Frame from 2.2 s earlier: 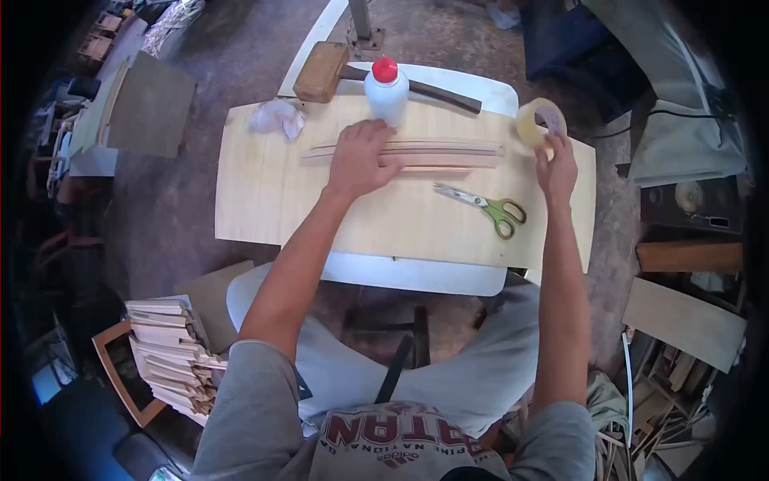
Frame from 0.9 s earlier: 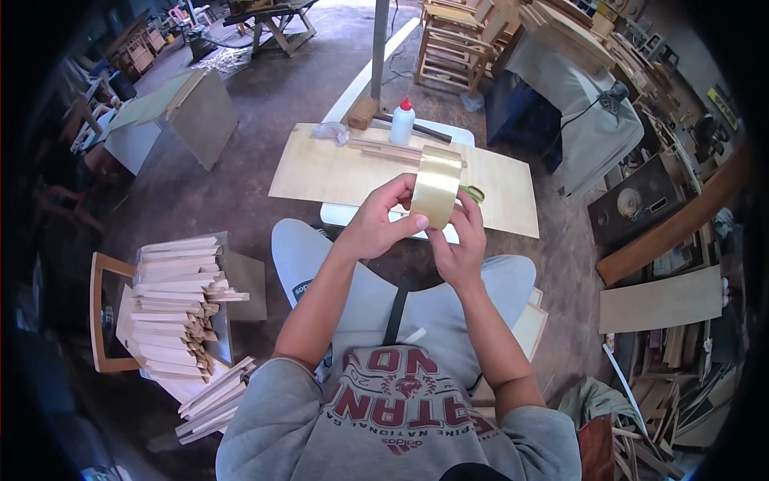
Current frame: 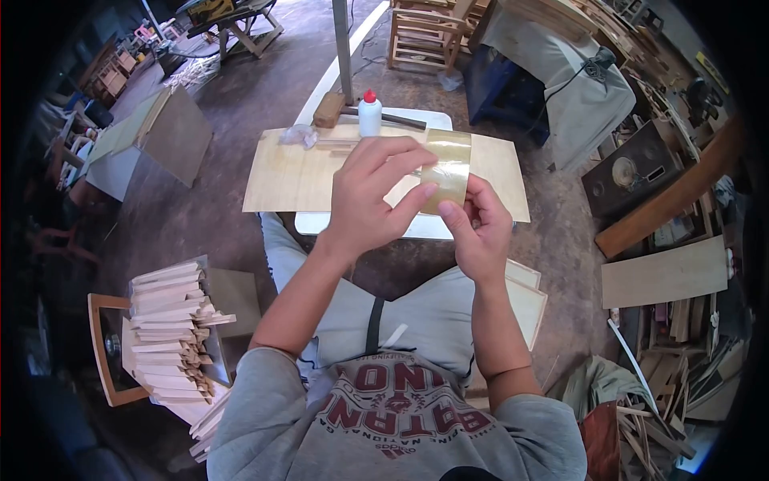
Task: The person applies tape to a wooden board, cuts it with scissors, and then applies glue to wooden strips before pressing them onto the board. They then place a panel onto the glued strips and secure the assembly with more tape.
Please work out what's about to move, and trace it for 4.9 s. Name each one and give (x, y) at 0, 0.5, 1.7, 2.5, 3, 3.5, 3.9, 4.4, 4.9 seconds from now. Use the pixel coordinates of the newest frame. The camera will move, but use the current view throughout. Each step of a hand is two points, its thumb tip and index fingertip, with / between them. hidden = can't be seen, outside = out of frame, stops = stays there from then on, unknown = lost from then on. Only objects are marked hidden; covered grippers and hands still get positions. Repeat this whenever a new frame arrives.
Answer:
roll of clear packing tape: (446, 172) (454, 187) (431, 198) (426, 197) (407, 223) (381, 233) (370, 207) (318, 197) (374, 180)
green-handled scissors: (441, 179) (441, 179) (441, 179) (441, 179) (441, 179) (441, 179) (436, 176) (445, 161) (444, 160)
left hand: (432, 184)/(431, 158) (416, 183)/(423, 177) (407, 189)/(405, 184) (405, 189)/(405, 184) (388, 213)/(389, 205) (364, 225)/(359, 229) (352, 200)/(345, 202) (299, 194)/(295, 196) (281, 192)/(278, 198)
right hand: (438, 204)/(447, 178) (441, 207)/(448, 185) (421, 213)/(427, 193) (419, 211)/(425, 195) (408, 225)/(411, 212) (380, 227)/(378, 228) (430, 190)/(436, 175) (444, 158)/(448, 144) (385, 192)/(385, 168)

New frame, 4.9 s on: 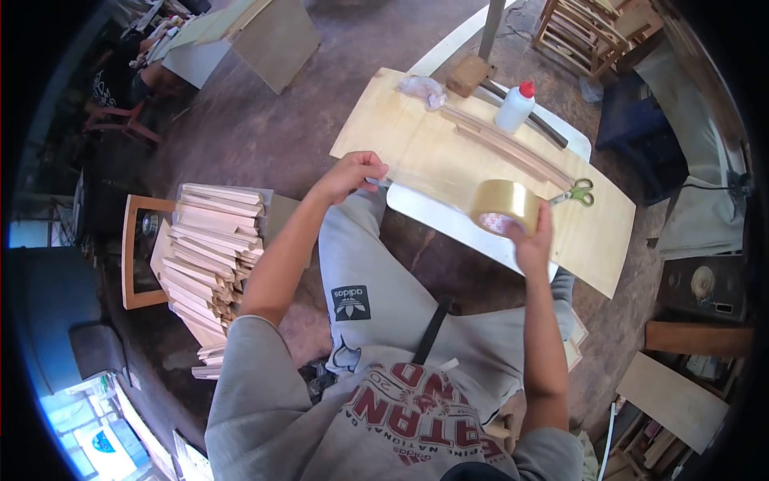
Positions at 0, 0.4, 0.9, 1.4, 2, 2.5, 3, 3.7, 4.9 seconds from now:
roll of clear packing tape: (505, 208) (598, 237) (557, 229) (553, 232) (555, 237) stops
left hand: (386, 168)/(380, 173) (342, 122)/(338, 125) (341, 143)/(334, 142) (339, 142)/(333, 143) (337, 141)/(341, 137) (336, 137)/(349, 130) (335, 137)/(348, 133) (333, 136)/(348, 134) (347, 156)/(339, 167)
right hand: (509, 226)/(522, 199) (602, 249)/(614, 236) (564, 240)/(574, 230) (564, 244)/(572, 237) (569, 237)/(570, 234) (566, 237)/(570, 234) (566, 237)/(570, 236) (565, 236)/(567, 234) (556, 244)/(570, 239)

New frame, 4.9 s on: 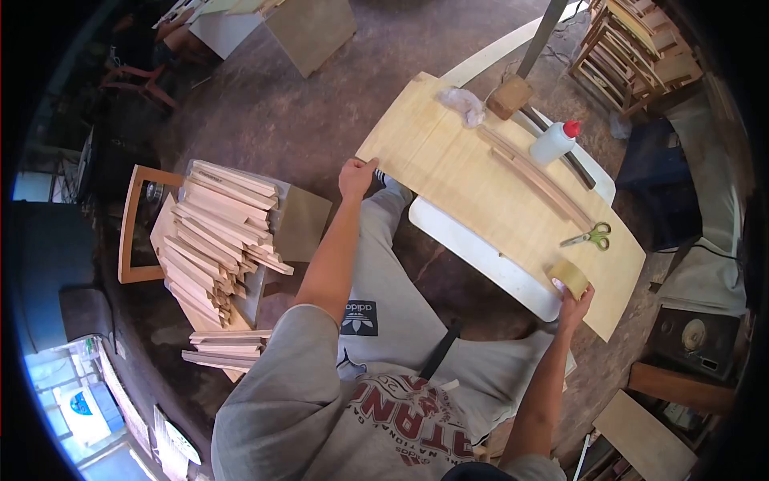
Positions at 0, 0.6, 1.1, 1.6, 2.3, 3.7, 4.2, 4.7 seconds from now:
short grooved wooden strip: (532, 183) (532, 183) (532, 183) (530, 181) (521, 163) (533, 193) (402, 152) (398, 163)
right hand: (567, 284)/(581, 281) (569, 303)/(596, 284) (575, 301)/(591, 285) (565, 222)/(568, 209) (526, 199)/(528, 190) (523, 181)/(515, 161) (404, 164)/(397, 141) (392, 167)/(385, 149)

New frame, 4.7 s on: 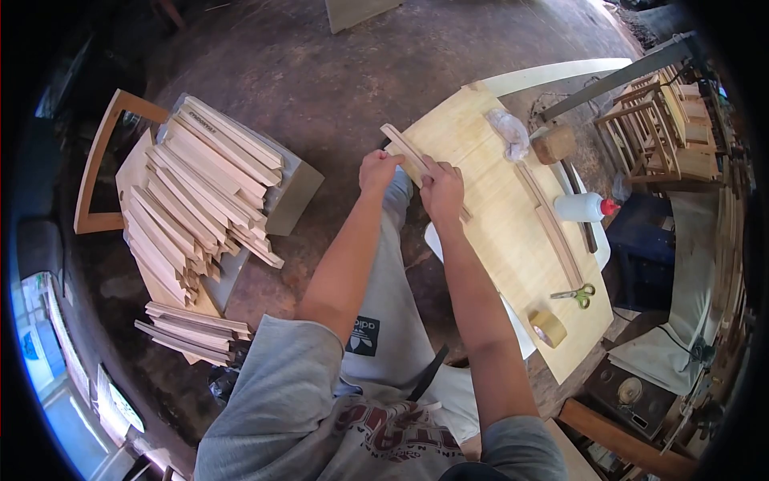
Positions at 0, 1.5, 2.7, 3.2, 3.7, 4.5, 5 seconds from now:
roll of clear packing tape: (547, 327) (547, 327) (556, 354) (566, 387) (561, 384) (586, 379) hidden
short grooved wooden strip: (423, 168) (420, 173) (396, 161) (377, 150) (372, 149) (396, 166) (411, 172)
left hand: (401, 159)/(390, 166) (410, 148)/(399, 156) (404, 145)/(399, 143) (392, 133)/(387, 138) (393, 135)/(386, 138) (404, 144)/(395, 142) (412, 151)/(386, 135)
right hand: (427, 179)/(426, 157) (431, 179)/(428, 163) (562, 362)/(573, 357) (570, 389)/(571, 387) (563, 378)/(561, 372) (585, 295)/(588, 290) (572, 264)/(577, 256)

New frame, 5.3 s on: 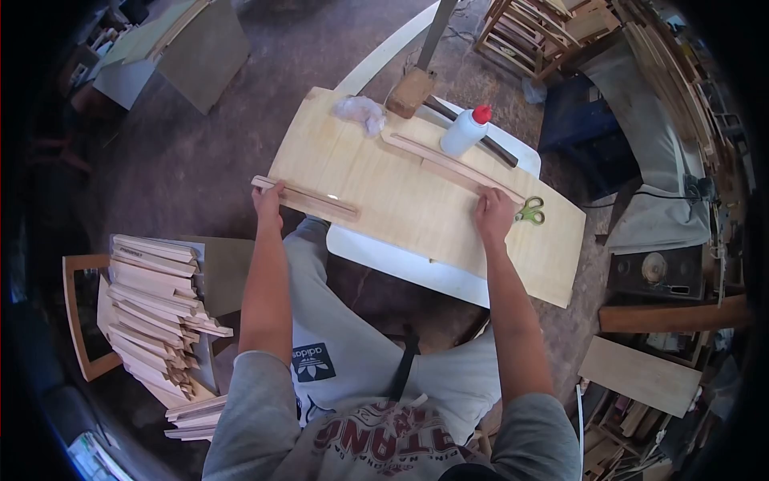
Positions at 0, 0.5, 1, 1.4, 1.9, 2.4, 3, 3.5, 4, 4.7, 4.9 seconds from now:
long grooved wooden strip: (454, 165) (458, 168) (473, 188) (466, 194) stops
long wooden strip with black lettering: (454, 164) (454, 164) (454, 164) (445, 161) (449, 190) (466, 239) (453, 246) (442, 244) stops
left hand: (283, 182)/(264, 183) (282, 182)/(267, 182) (283, 182)/(267, 181) (281, 183)/(269, 183) (282, 183)/(267, 184) (278, 184)/(250, 187) (315, 198)/(278, 184) unknown
right hand: (482, 198)/(484, 187) (481, 191)/(486, 182) (503, 215)/(504, 208) (490, 181)/(489, 174) (497, 212)/(497, 209) (511, 261)/(512, 260) (490, 277)/(492, 263) (474, 267)/(477, 251) stops

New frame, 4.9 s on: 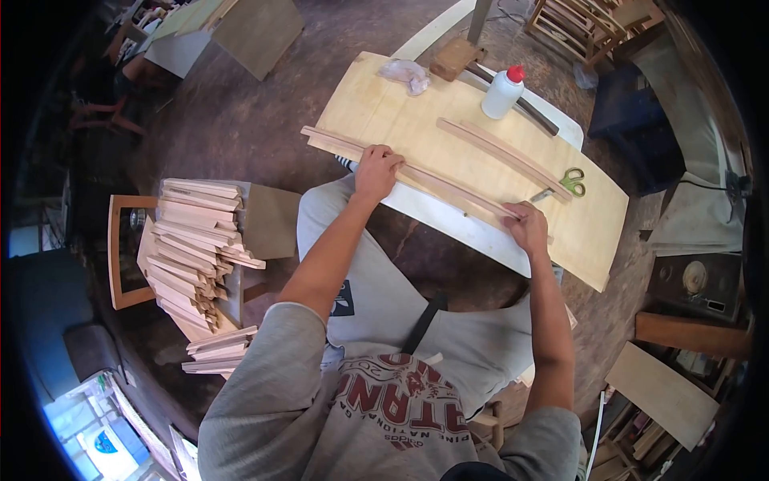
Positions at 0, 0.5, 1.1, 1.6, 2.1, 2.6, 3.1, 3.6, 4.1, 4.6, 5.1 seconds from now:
roll of clear packing tape: hidden hidden (610, 284) (610, 284) (606, 284) (598, 284) (587, 296) (590, 295) (603, 286) stops
short grooved wooden strip: (351, 147) (352, 147) (357, 149) (361, 147) (370, 152) (374, 151) (385, 150) (381, 150) (370, 143) (370, 143) (360, 139)
long wooden strip with black lettering: (476, 198) (476, 198) (481, 205) (481, 205) (469, 204) (453, 203) (479, 208) (480, 208) (460, 203) (454, 202) (439, 198)
left hand: (399, 166)/(401, 160) (400, 165)/(401, 161) (411, 168)/(404, 159) (417, 170)/(405, 162) (423, 171)/(400, 158) (412, 170)/(395, 156) (431, 163)/(419, 154) (432, 181)/(431, 171) (409, 175)/(414, 163) (407, 174)/(412, 162) (392, 168)/(397, 155)
right hand: (506, 220)/(507, 206) (506, 219)/(506, 207) (506, 212)/(503, 207) (507, 218)/(502, 210) (603, 290)/(598, 289) (602, 289)/(599, 288) (597, 286)/(590, 280) (597, 285)/(590, 281) (607, 288)/(597, 282) stops

